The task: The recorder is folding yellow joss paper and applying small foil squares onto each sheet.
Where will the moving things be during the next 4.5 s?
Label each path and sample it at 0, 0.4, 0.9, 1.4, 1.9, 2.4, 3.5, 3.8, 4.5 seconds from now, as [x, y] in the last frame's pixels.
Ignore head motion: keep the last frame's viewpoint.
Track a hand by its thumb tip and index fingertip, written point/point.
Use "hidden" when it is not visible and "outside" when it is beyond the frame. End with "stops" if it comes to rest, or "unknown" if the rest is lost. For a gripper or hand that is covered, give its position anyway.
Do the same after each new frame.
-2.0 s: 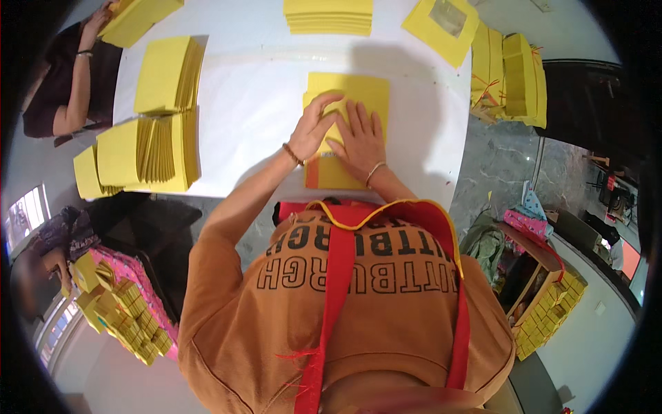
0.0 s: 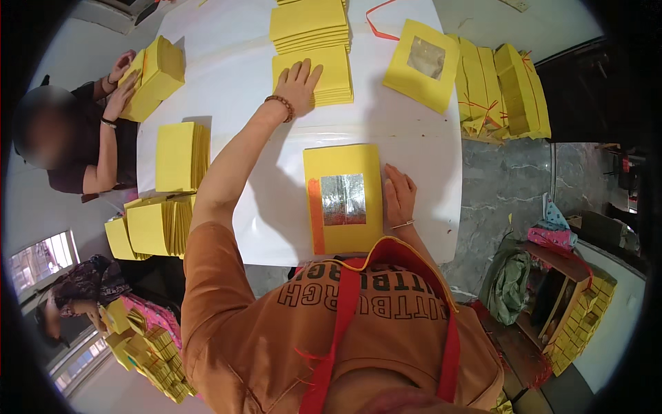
yellow joss paper sheet with foil: [344, 199] [344, 199] [345, 193] [346, 197] [346, 192] [346, 192] [346, 184] [347, 204] [347, 192]
left hand: [306, 95]/[319, 67] [309, 97]/[319, 60] [317, 206]/[326, 185] [325, 237]/[324, 232] [320, 226]/[320, 226] [320, 222]/[322, 223] [310, 220]/[326, 203] [310, 229]/[326, 217] [318, 198]/[318, 197]
right hand: [388, 185]/[388, 169] [381, 191]/[388, 170] [362, 203]/[361, 190] [362, 202]/[361, 193] [375, 192]/[364, 192] [379, 193]/[364, 193] [373, 208]/[362, 201] [377, 226]/[366, 219] [370, 199]/[380, 175]

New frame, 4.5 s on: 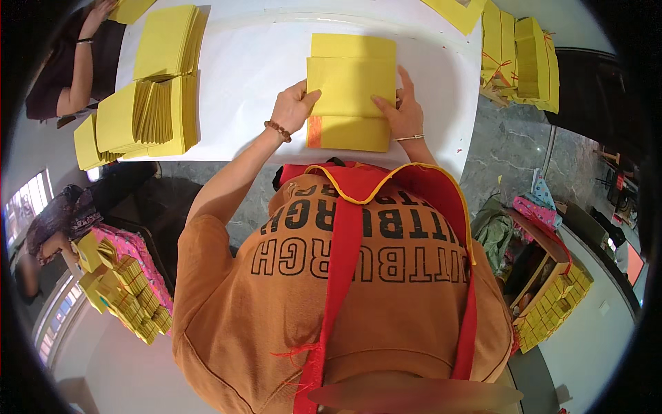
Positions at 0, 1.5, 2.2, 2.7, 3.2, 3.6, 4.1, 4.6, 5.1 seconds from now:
yellow joss paper sheet with foil: [352, 87] [349, 87] [348, 89] outside outside outside outside outside outside
left hand: [318, 91]/[317, 93] [350, 94]/[353, 69] [352, 122]/[357, 82] [310, 18]/outside outside outside outside outside outside
right hand: [377, 98]/[391, 77] [344, 101]/[358, 71] [361, 96]/[376, 69] [417, 84]/[408, 70] [408, 86]/[399, 76] [405, 88]/[397, 78] [402, 84]/[397, 75] stops

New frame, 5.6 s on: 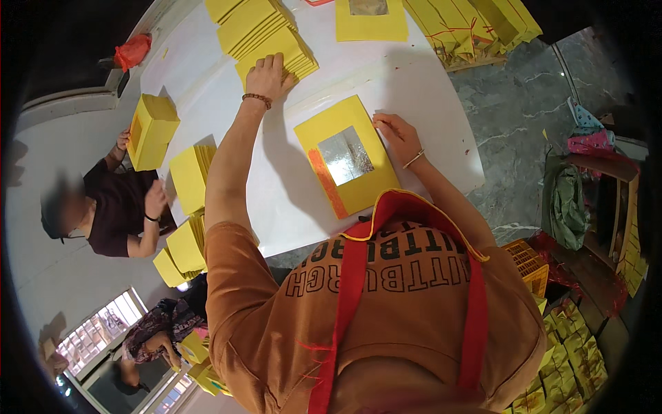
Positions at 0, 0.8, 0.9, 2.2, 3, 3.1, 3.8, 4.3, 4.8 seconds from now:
yellow joss paper sheet with foil: [345, 156] [349, 154] [349, 154] [347, 146] [343, 127] stops
left hand: [291, 75]/[280, 56] [348, 207]/[348, 195] [348, 207]/[349, 197] [335, 197]/[335, 180] [316, 147]/[318, 156] [316, 145]/[318, 154] [314, 136]/[313, 145] [314, 135]/[309, 139] [313, 133]/[304, 130]
right hand: [382, 125]/[376, 119] [375, 171]/[371, 167] [375, 170]/[372, 166] [382, 169]/[372, 162] [368, 133]/[371, 120] [368, 130]/[371, 114] [367, 123]/[368, 109] stops

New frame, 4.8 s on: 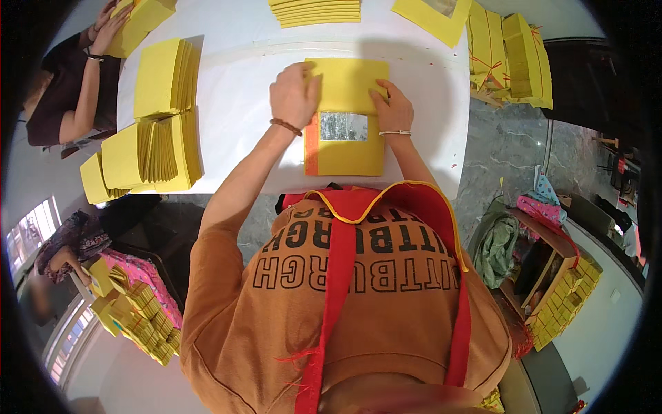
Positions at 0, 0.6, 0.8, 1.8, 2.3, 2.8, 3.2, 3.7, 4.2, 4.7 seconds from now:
yellow joss paper sheet with foil: [346, 86] [348, 89] [344, 92] [345, 86] outside outside outside hidden hidden hidden
yellow joss paper sheet with foil: [344, 140] [344, 140] [344, 140] [344, 140] [344, 140] [344, 140] [344, 140] [344, 115] stops
left hand: [319, 78]/[309, 71] [360, 107]/[368, 79] [348, 99]/[355, 72] [346, 107]/[354, 82] outside [314, 2]/outside [321, 15]/outside [317, 52]/[330, 16] [319, 165]/[323, 153] [320, 145]/[314, 147]
right hand: [373, 92]/[380, 83] [356, 105]/[364, 81] [341, 106]/[350, 78] [412, 72]/[405, 60] [395, 92]/[388, 79] [394, 96]/[385, 86] [390, 100]/[389, 86] [364, 127]/[363, 114] stops

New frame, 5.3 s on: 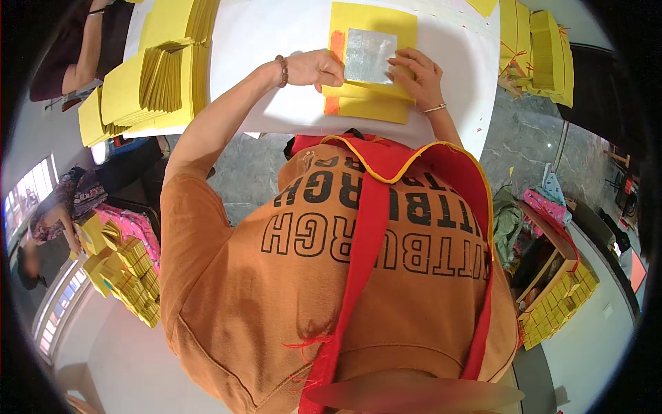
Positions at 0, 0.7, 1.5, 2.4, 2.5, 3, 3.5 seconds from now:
yellow joss paper sheet with foil: [372, 57] [371, 49] [373, 32] stops
left hand: [340, 84]/[334, 88] [329, 85]/[344, 59] [342, 33]/[332, 46] [339, 28]/[326, 25] [351, 29]/[337, 13] [384, 60]/[389, 32] [356, 32]/[364, 12]
right hand: [393, 74]/[394, 62] [401, 85]/[387, 71] [396, 52]/[400, 52] [398, 47]/[405, 36] [398, 47]/[405, 36] [393, 47]/[407, 28] [360, 51]/[370, 26]

